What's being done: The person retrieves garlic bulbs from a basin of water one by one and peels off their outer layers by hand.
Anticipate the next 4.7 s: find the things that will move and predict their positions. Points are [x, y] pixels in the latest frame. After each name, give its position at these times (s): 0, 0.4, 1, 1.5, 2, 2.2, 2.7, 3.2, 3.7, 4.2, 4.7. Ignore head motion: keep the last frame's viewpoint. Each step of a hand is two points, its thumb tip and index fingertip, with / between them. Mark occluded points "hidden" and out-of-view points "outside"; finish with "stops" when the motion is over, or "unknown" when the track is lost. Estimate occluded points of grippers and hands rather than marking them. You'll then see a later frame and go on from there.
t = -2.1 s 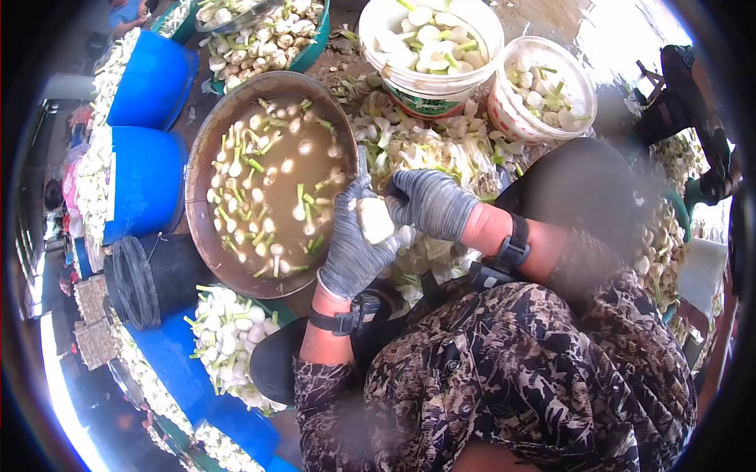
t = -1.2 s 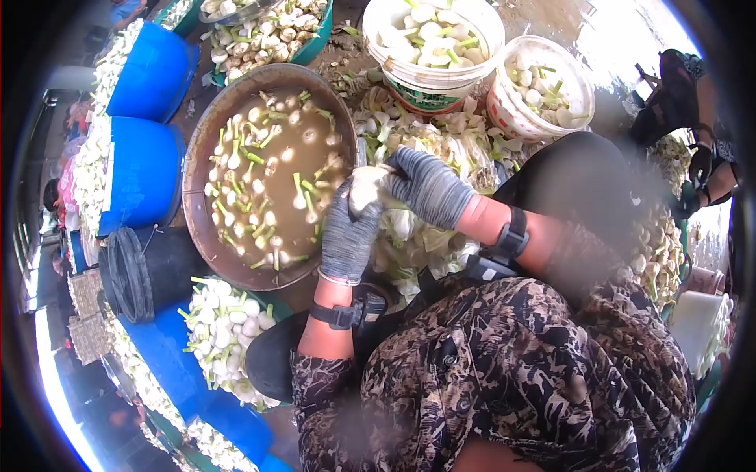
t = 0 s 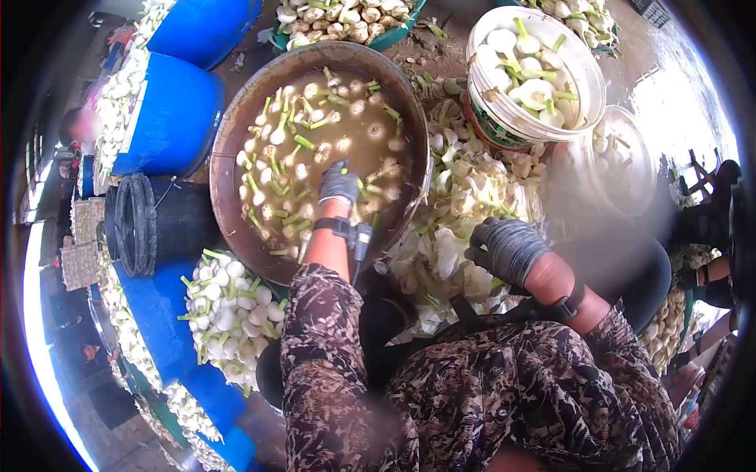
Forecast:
garlic bulb with green stem: hidden [367, 231] [406, 217] [449, 244] [442, 254] [448, 258] [469, 254] [455, 249] [447, 263] [462, 253] [469, 166]
left hand: [350, 168]/[344, 163] [371, 207]/[376, 202] [406, 228]/[401, 200] [452, 251]/[442, 220] [425, 273]/[434, 220] [466, 276]/[449, 219] [480, 278]/[469, 222] [468, 275]/[460, 241] [413, 218]/[457, 231] [467, 270]/[466, 222] [456, 148]/[474, 149]
right hand: [470, 252]/[483, 245] [457, 255]/[471, 251] [473, 238]/[476, 228] [477, 248]/[485, 238] [514, 193]/[517, 180] [479, 259]/[472, 239] [485, 241]/[484, 230] [480, 238]/[476, 234] [482, 254]/[481, 230] [476, 240]/[480, 231] [475, 250]/[476, 244]

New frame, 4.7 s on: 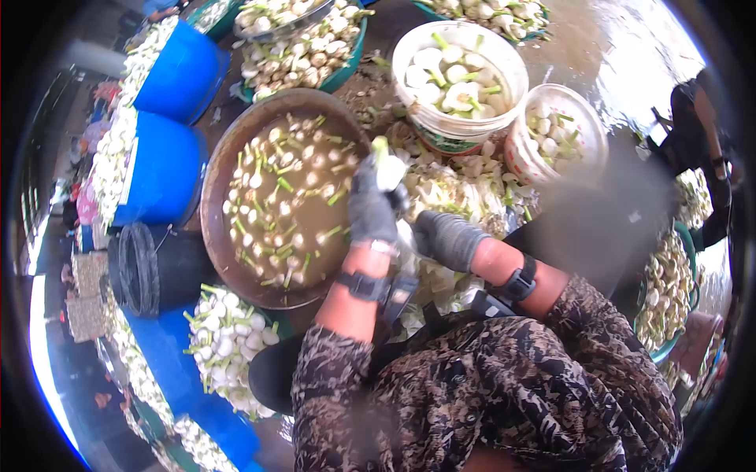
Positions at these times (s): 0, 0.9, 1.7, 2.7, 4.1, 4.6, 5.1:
garlic bulb with green stem: hidden hidden [389, 223] [389, 240] [403, 246] [400, 223] [398, 125]
left hand: [372, 158]/[393, 156] [349, 192]/[358, 198] [390, 231]/[378, 207] [399, 248]/[391, 213] [430, 270]/[400, 208] [404, 227]/[400, 206] [385, 146]/[394, 119]
right hand: [420, 244]/[421, 239] [413, 249]/[416, 237] [414, 217]/[410, 208] [405, 232]/[407, 223] [411, 227]/[416, 216] [418, 212]/[418, 216] [437, 205]/[437, 193]

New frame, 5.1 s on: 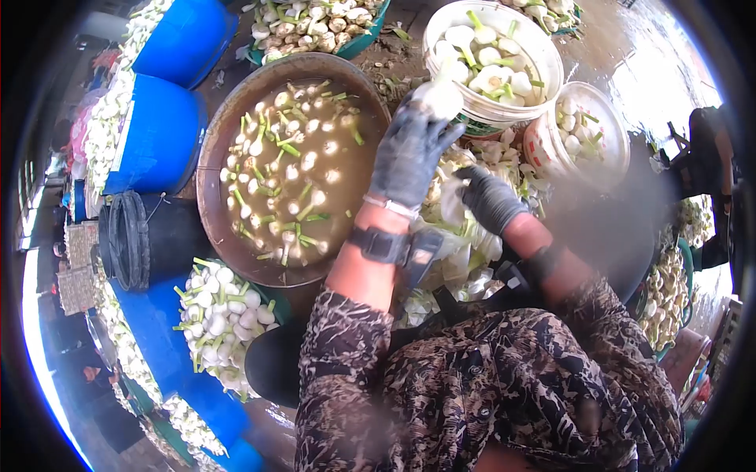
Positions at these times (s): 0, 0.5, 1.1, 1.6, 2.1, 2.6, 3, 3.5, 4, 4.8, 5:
garlic bulb with green stem: hidden hidden [411, 195] [414, 207] [419, 208] [418, 214] [416, 219] [416, 233] [430, 249] [401, 206] [389, 204]
left hand: [424, 120]/[435, 92] [343, 182]/[339, 169] [387, 170]/[421, 179] [416, 214]/[411, 191] [412, 218]/[410, 189] [415, 214]/[408, 189] [423, 222]/[411, 199] [435, 243]/[414, 196] [443, 270]/[443, 212] [376, 213]/[400, 196] [369, 214]/[389, 197]
right hand: [462, 190]/[462, 177] [434, 222]/[438, 208] [417, 208]/[414, 169] [446, 212]/[447, 194] [442, 183]/[445, 188] [450, 206]/[451, 197] [450, 211]/[451, 205] [450, 209]/[448, 197] [436, 237]/[434, 226] [475, 176]/[462, 181] [476, 197]/[459, 202]

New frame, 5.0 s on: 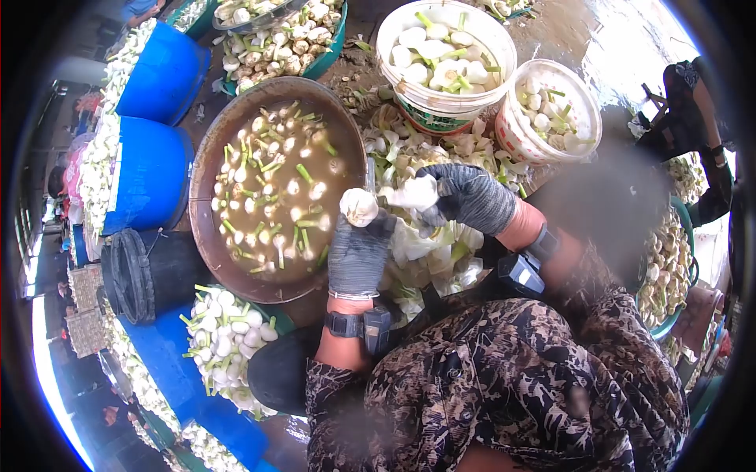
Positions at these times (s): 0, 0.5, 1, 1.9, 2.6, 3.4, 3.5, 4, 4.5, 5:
garlic bulb with green stem: [358, 206] [389, 133] hidden hidden hidden hidden hidden hidden hidden hidden
large garlic bulb with green stem: hidden hidden hidden hidden [341, 202] [376, 207] [378, 208] [358, 208] [368, 209] [360, 216]
left hand: [341, 218]/[358, 200] [373, 137]/[385, 130] [516, 67]/[513, 66] [335, 240]/[331, 237] [334, 203]/[330, 189] [390, 220]/[373, 191] [390, 222]/[378, 193] [357, 218]/[351, 187] [380, 214]/[362, 192] [334, 215]/[351, 186]
right hand: [431, 184]/[417, 192] [418, 237]/[427, 227] [410, 237]/[409, 223] [411, 247]/[418, 238] [405, 241]/[415, 231] [407, 197]/[412, 189] [408, 195]/[415, 186] [411, 170]/[412, 164] [394, 194]/[403, 190] [423, 147]/[424, 138]

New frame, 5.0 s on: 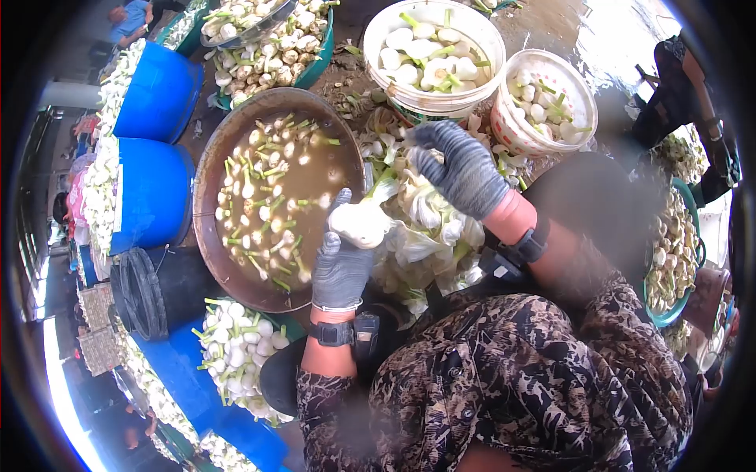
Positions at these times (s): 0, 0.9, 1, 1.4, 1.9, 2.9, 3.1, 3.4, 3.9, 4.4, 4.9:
large garlic bulb with green stem: [360, 222] [388, 240] [392, 238] [376, 224] [380, 220] [400, 80] [403, 58] [403, 58] [403, 58] hidden hidden
small garlic bulb: hidden hidden hidden hidden hidden hidden hidden hidden [320, 177] [374, 192] [377, 199]
left hand: [331, 225]/[348, 194] [395, 250]/[372, 199] [412, 257]/[379, 200] [394, 240]/[362, 199] [390, 237]/[375, 203] [366, 100]/[377, 96] [268, 176]/[274, 172] [301, 187]/[303, 201] [329, 182]/[318, 167] [390, 199]/[369, 178] [390, 206]/[370, 183]
right hand: [414, 152]/[415, 142] [396, 219]/[396, 212] [389, 214]/[396, 205] [392, 228]/[398, 218] [405, 181]/[410, 177] [421, 246]/[420, 235] [424, 244]/[422, 230] [409, 246]/[412, 233] [388, 210]/[390, 197] [399, 184]/[404, 186] [399, 189]/[402, 192]

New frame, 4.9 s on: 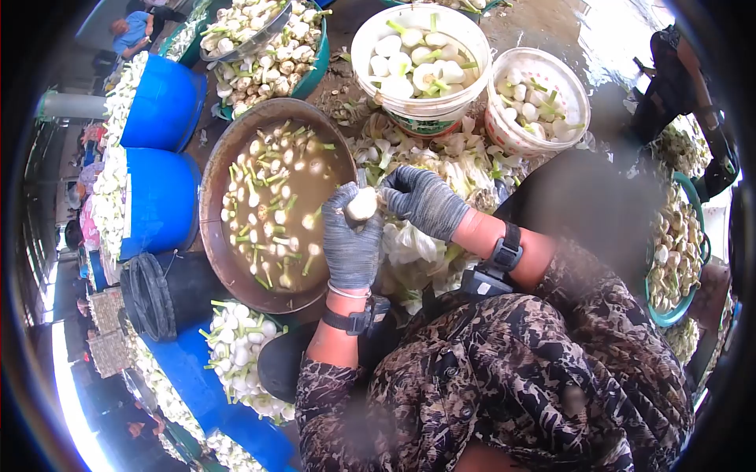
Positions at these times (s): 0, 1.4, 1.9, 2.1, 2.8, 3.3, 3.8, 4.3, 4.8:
small garlic bulb: [361, 204] [348, 201] [359, 207] [358, 205] [348, 218] [353, 225] [371, 238] stops
left hand: [375, 210]/[354, 189] [357, 212]/[337, 185] [363, 213]/[353, 191] [364, 217]/[350, 190] [344, 222]/[350, 196] [352, 231]/[358, 207] [385, 249]/[375, 214] [377, 243]/[371, 209] [378, 242]/[369, 206]
right hand: [381, 194]/[386, 197] [367, 211]/[370, 196] [378, 205]/[379, 192] [377, 206]/[380, 192] [375, 188]/[374, 169] [383, 172]/[380, 160] [374, 227]/[375, 216] [384, 228]/[385, 221] [380, 219]/[386, 211]

